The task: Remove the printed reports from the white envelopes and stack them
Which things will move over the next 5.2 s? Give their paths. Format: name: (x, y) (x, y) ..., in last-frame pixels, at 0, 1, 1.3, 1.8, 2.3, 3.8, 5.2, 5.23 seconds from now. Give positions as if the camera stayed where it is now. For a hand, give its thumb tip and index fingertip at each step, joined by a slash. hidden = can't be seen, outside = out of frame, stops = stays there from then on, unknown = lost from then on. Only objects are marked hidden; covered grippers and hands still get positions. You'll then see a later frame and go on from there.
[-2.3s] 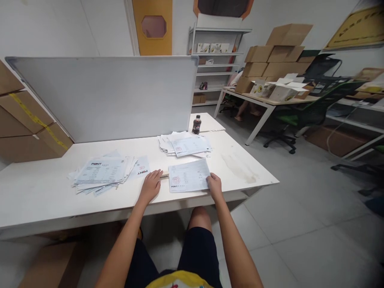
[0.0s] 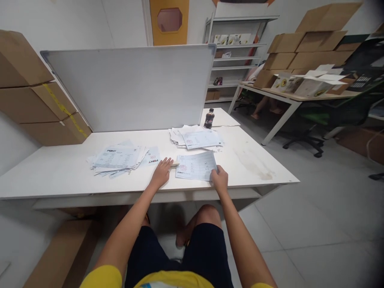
left hand: (166, 171)/(174, 161) (170, 172)/(177, 162) stops
right hand: (215, 171)/(212, 171) (213, 172)/(211, 172) (214, 172)/(213, 173) (217, 172)/(217, 172) (219, 171)/(219, 171) (219, 171)/(219, 171) (211, 170)/(208, 164) (211, 170)/(207, 164)

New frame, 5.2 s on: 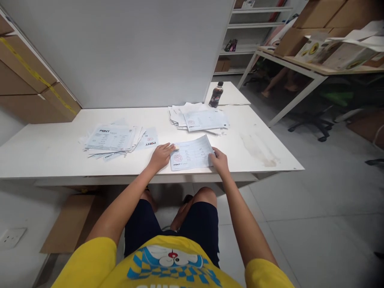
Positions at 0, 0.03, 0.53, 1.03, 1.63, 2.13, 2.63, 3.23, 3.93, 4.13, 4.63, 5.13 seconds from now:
cream stapler: (175, 150) (175, 149) (173, 150) (164, 149) stops
blue report with red stamp: (192, 154) (192, 153) (191, 154) (195, 121) (201, 119) stops
blue PONY report sheet: (110, 138) (110, 138) (110, 138) (110, 138) (108, 140) (129, 148) (157, 160) (173, 172) (192, 182) hidden hidden hidden
blank-backed white report: hidden hidden hidden hidden hidden hidden (122, 156) (128, 157) (172, 179) (176, 182) (186, 169) (187, 172)
left hand: (168, 154)/(177, 149) (168, 154)/(177, 149) (167, 156)/(175, 148) (164, 153)/(166, 139) (133, 145)/(124, 137) (139, 163)/(144, 154) (160, 190)/(168, 181) (142, 176)/(142, 168) (162, 182)/(163, 175) (162, 185)/(159, 176) (161, 173)/(152, 162) (163, 175)/(162, 168)
right hand: (211, 155)/(208, 148) (211, 155)/(208, 148) (210, 155)/(207, 149) (211, 118)/(212, 117) (205, 143)/(205, 139) (185, 162)/(183, 173) (163, 177)/(163, 176) (188, 176)/(188, 174) (194, 179)/(191, 177) (202, 177)/(194, 176) (200, 172)/(200, 170) (202, 174)/(202, 172)

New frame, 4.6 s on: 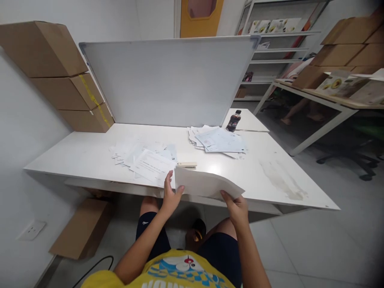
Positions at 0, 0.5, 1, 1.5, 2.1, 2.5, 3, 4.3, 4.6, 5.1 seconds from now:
blank-backed white report: (207, 184) (207, 188) (198, 188) (208, 181) (210, 177) (211, 177) (217, 138) (217, 142) stops
white printed text sheet: (154, 167) (154, 167) (154, 167) (154, 167) (154, 167) (154, 167) (154, 167) (157, 163) (158, 162) (159, 161)
left hand: (181, 185)/(173, 173) (182, 188)/(181, 181) (174, 189)/(170, 178) (191, 169)/(191, 162) (190, 169)/(194, 164) (190, 170)/(194, 163) (190, 172)/(190, 158) (147, 169)/(140, 162) (150, 168)/(141, 165) (150, 168)/(144, 162)
right hand: (220, 190)/(219, 188) (221, 192)/(220, 191) (217, 191)/(214, 188) (224, 180)/(223, 181) (227, 180)/(227, 182) (228, 177)/(228, 179) (232, 141)/(235, 141) unknown

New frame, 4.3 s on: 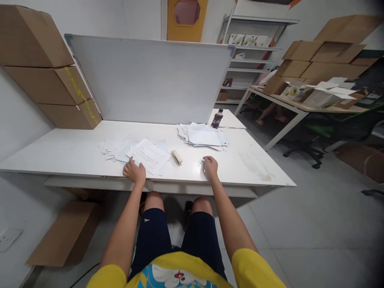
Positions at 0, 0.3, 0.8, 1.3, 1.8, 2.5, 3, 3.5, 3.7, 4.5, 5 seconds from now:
white printed text sheet: (150, 156) (151, 155) (152, 155) (150, 170) (155, 187) (170, 172) (185, 160) (156, 164) (145, 166) stops
pale blue report with white back: hidden hidden hidden hidden (131, 195) (161, 153) (157, 156) (106, 171) (132, 166) (202, 171) (196, 168)
left hand: (140, 163)/(132, 157) (143, 163)/(133, 160) (143, 163)/(137, 157) (136, 178)/(135, 175) (128, 202)/(129, 201) (144, 179)/(147, 176) (159, 166)/(159, 165) (106, 184)/(102, 180) (116, 181)/(117, 178) (175, 172)/(178, 170) (174, 173)/(175, 174)

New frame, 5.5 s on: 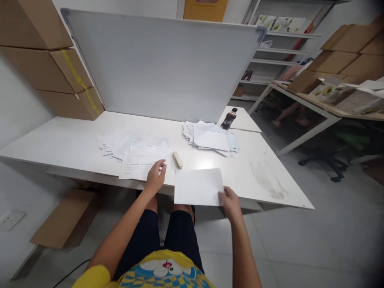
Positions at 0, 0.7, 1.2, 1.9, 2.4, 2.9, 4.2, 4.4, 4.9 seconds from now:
white printed text sheet: (142, 164) (142, 164) (142, 164) (142, 167) (156, 191) (185, 193) (177, 187) (183, 177) (189, 167)
pale blue report with white back: (199, 186) (203, 178) (218, 134) (213, 137) stops
white printed form sheet: (136, 155) (136, 155) (136, 155) (136, 155) (136, 155) (142, 168) (174, 191) (181, 184) (193, 171)
left hand: (165, 168)/(167, 161) (181, 171)/(187, 166) (178, 172)/(183, 163) (153, 184)/(155, 172) (156, 210)/(169, 202) (141, 175)/(143, 168) (160, 202)/(164, 197) (161, 190)/(158, 174) (170, 168)/(167, 163)
right hand: (219, 192)/(218, 189) (222, 185)/(221, 182) (236, 142)/(235, 141) (217, 196)/(215, 194) (174, 204)/(172, 196) (203, 207)/(201, 200) (193, 195)/(191, 190) (201, 186)/(198, 181) (206, 175)/(203, 170)

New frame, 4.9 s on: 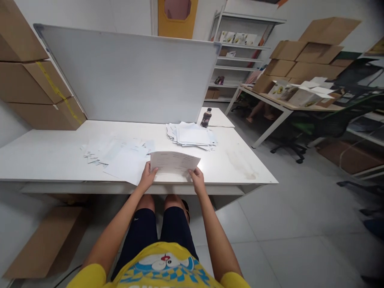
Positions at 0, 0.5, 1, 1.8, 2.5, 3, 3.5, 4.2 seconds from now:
white printed text sheet: (174, 164) (175, 183) (188, 175) (185, 172) (199, 136) (191, 136) (189, 138) (189, 138)
white printed form sheet: (174, 162) (174, 180) (188, 174) (184, 171) (198, 135) (191, 136) stops
blank white sheet: (127, 166) (127, 166) (127, 166) (127, 166) (127, 166) (127, 166) (131, 171) (134, 174)
left hand: (157, 168)/(154, 163) (157, 188)/(158, 190) (171, 186)/(171, 188) (169, 186)/(167, 188) (157, 200)/(159, 201) (137, 208)/(137, 208) (123, 161)/(114, 158) (123, 163)/(123, 160)
right hand: (189, 169)/(187, 165) (193, 187)/(190, 182) (180, 172)/(174, 163) (169, 172)/(164, 163) (209, 153)/(203, 142) (188, 149)/(189, 145) (196, 177)/(190, 178) (142, 184)/(143, 187)

